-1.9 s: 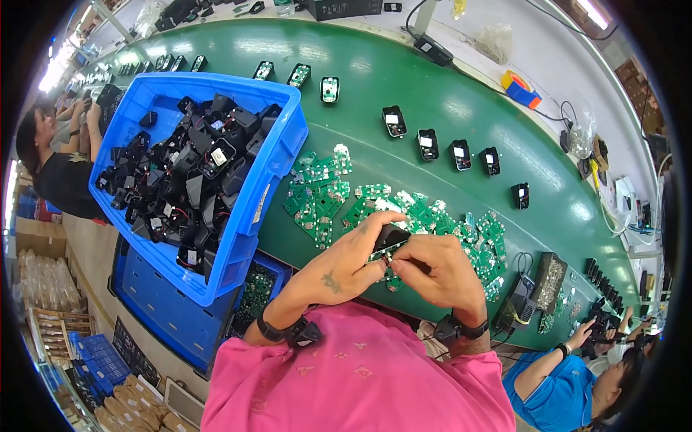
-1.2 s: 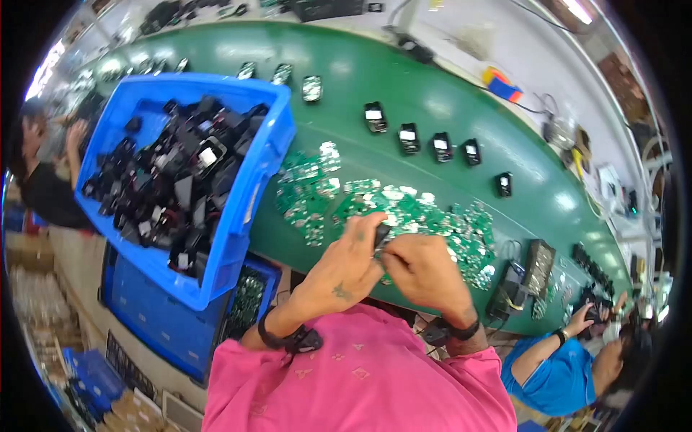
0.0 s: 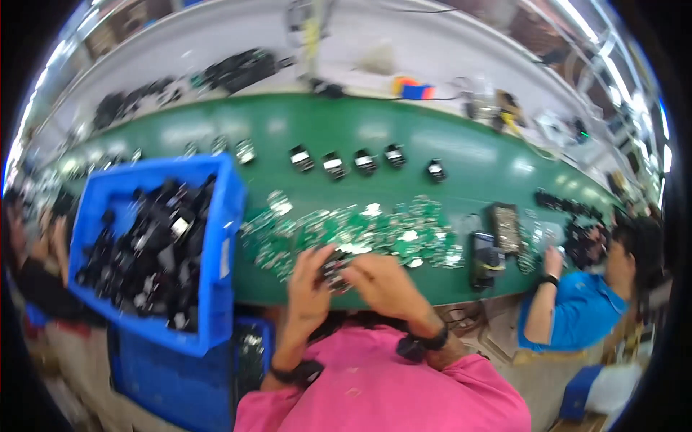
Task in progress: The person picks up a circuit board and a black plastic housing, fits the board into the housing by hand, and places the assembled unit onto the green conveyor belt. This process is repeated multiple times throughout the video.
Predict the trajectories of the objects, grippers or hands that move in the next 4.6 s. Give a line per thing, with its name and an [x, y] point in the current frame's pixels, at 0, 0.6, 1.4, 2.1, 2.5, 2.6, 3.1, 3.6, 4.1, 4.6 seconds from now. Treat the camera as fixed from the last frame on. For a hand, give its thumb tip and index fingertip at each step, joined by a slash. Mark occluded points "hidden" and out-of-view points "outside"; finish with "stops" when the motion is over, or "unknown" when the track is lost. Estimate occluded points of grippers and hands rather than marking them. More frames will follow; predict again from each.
black plastic housing: [334, 270] [331, 262] [328, 247] [270, 174] [271, 153] [257, 152] stops
green circuit board: [337, 273] [332, 266] [328, 246] [270, 173] [271, 152] [258, 151] stops
black plastic housing: [302, 159] [302, 159] [302, 159] [302, 159] [289, 142] [280, 153] [263, 244] [256, 256] [264, 213] [277, 221]
green circuit board: hidden hidden hidden hidden hidden hidden hidden [277, 182] [342, 227] [321, 244]
left hand: [327, 279]/[328, 249] [323, 274]/[323, 242] [323, 253]/[322, 238] [266, 177]/[266, 167] [276, 149]/[262, 145] [286, 159]/[278, 156] [270, 252]/[274, 239] [269, 258]/[271, 249] [314, 231]/[282, 204] [299, 234]/[297, 219]
right hand: [343, 277]/[349, 279] [341, 266]/[349, 273] [337, 245]/[329, 227] [312, 179]/[296, 150] [303, 169]/[296, 141] [298, 184]/[287, 148] [286, 228]/[284, 224] [281, 184]/[286, 181] [337, 224]/[327, 214] [332, 242]/[319, 225]

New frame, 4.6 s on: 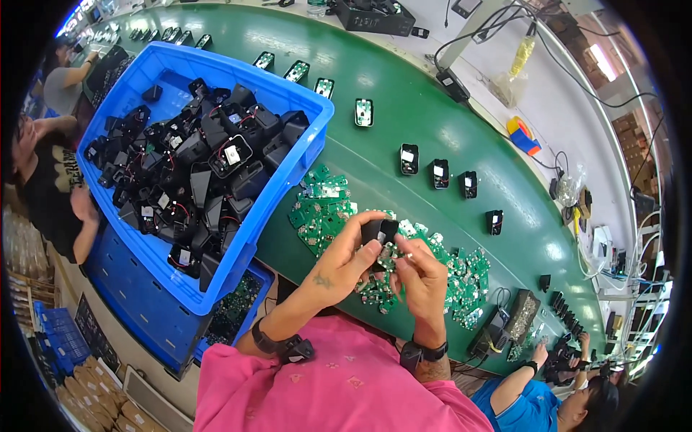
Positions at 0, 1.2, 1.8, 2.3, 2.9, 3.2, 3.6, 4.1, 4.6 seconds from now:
black plastic housing: [378, 234] [402, 266] [410, 274] [414, 268] [396, 264] [405, 258] [412, 259] [423, 271] [412, 261]
green circuit board: [388, 257] hidden [406, 292] [409, 287] [396, 274] [404, 263] [412, 264] [424, 275] [415, 263]
left hand: [380, 244]/[379, 218] [401, 278]/[403, 241] [394, 297]/[402, 239] [392, 292]/[405, 235] [383, 274]/[393, 238] [390, 262]/[398, 220] [407, 261]/[410, 225] [414, 273]/[414, 233] [396, 256]/[400, 222]
right hand: [400, 262]/[398, 237] [414, 290]/[408, 281] [410, 302]/[413, 300] [409, 296]/[409, 296] [404, 273]/[403, 264] [420, 273]/[409, 274] [411, 276]/[404, 279] [416, 283]/[408, 281] [415, 276]/[414, 277]

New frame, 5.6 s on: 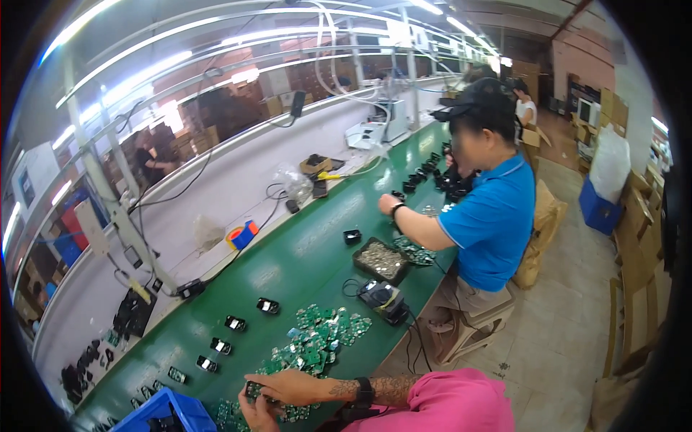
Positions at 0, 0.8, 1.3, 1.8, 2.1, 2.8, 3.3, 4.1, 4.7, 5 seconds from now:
black plastic housing: [255, 390] [226, 386] [175, 353] [175, 365] stops
green circuit board: [255, 389] [226, 386] [175, 352] [174, 364] stops
black plastic housing: [208, 364] [208, 364] [208, 364] [205, 360] [222, 409] outside [235, 427] [230, 399] [234, 394] [244, 393]
green circuit board: hidden hidden hidden hidden hidden hidden [245, 378] [269, 388] stops
left hand: [264, 393]/[251, 380] [247, 388]/[243, 377] [249, 403]/[242, 397] [259, 411]/[253, 403] [251, 423]/[247, 413] outside [250, 420]/[237, 418] [250, 392]/[231, 394] [255, 386]/[233, 390] [261, 393]/[245, 385]
right hand: [266, 391]/[252, 374] [253, 387]/[239, 370] [199, 357]/[188, 338] [226, 362]/[201, 353] [248, 406]/[217, 398] outside/[232, 428] [245, 374]/[242, 377] [271, 384]/[262, 390] [273, 383]/[266, 388] [275, 378]/[266, 373]

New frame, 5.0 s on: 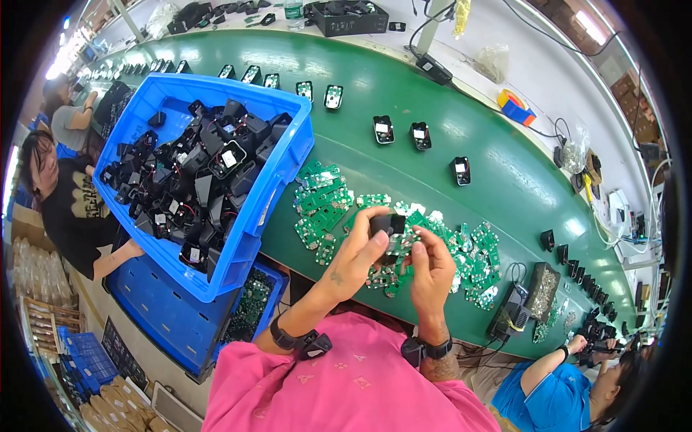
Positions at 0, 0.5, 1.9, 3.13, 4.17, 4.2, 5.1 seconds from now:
black plastic housing: [386, 231] [389, 239] [377, 253] [405, 259] [407, 260] [407, 260] [400, 267]
green circuit board: [402, 243] [390, 252] [378, 270] [401, 277] [402, 279] [402, 279] [399, 283]
left hand: [391, 246]/[383, 211] [389, 258]/[387, 222] [378, 277]/[378, 230] [403, 282]/[402, 236] [397, 288]/[405, 237] [397, 288]/[404, 238] [391, 289]/[398, 245]
right hand: [413, 245]/[412, 228] [401, 253]/[396, 244] [393, 282]/[392, 281] [416, 274]/[414, 272] [413, 288]/[416, 288] [413, 289]/[416, 289] [401, 294]/[403, 293]

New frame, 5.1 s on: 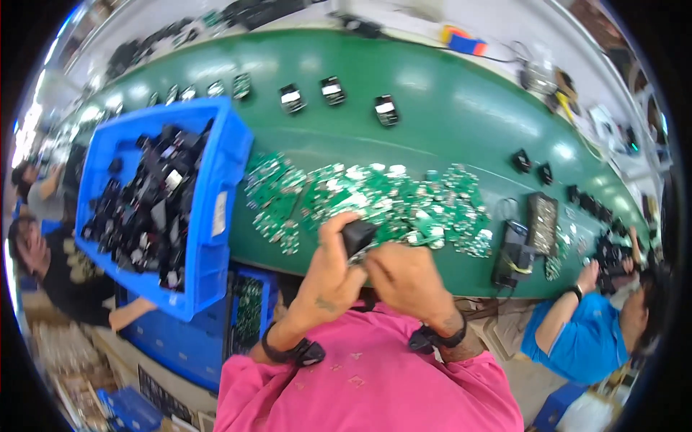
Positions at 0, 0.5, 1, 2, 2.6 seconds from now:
black plastic housing: [358, 237] [337, 257] [340, 260] [344, 236] [320, 233]
green circuit board: [362, 255] [342, 273] [350, 280] [348, 243] [324, 233]
left hand: [356, 263]/[348, 214] [348, 285]/[335, 236] [345, 280]/[346, 245] [335, 254]/[335, 213] [316, 245]/[318, 216]
right hand: [368, 266]/[370, 264] [361, 265]/[367, 268] [352, 268]/[355, 276] [347, 226]/[362, 238] [327, 233]/[325, 205]

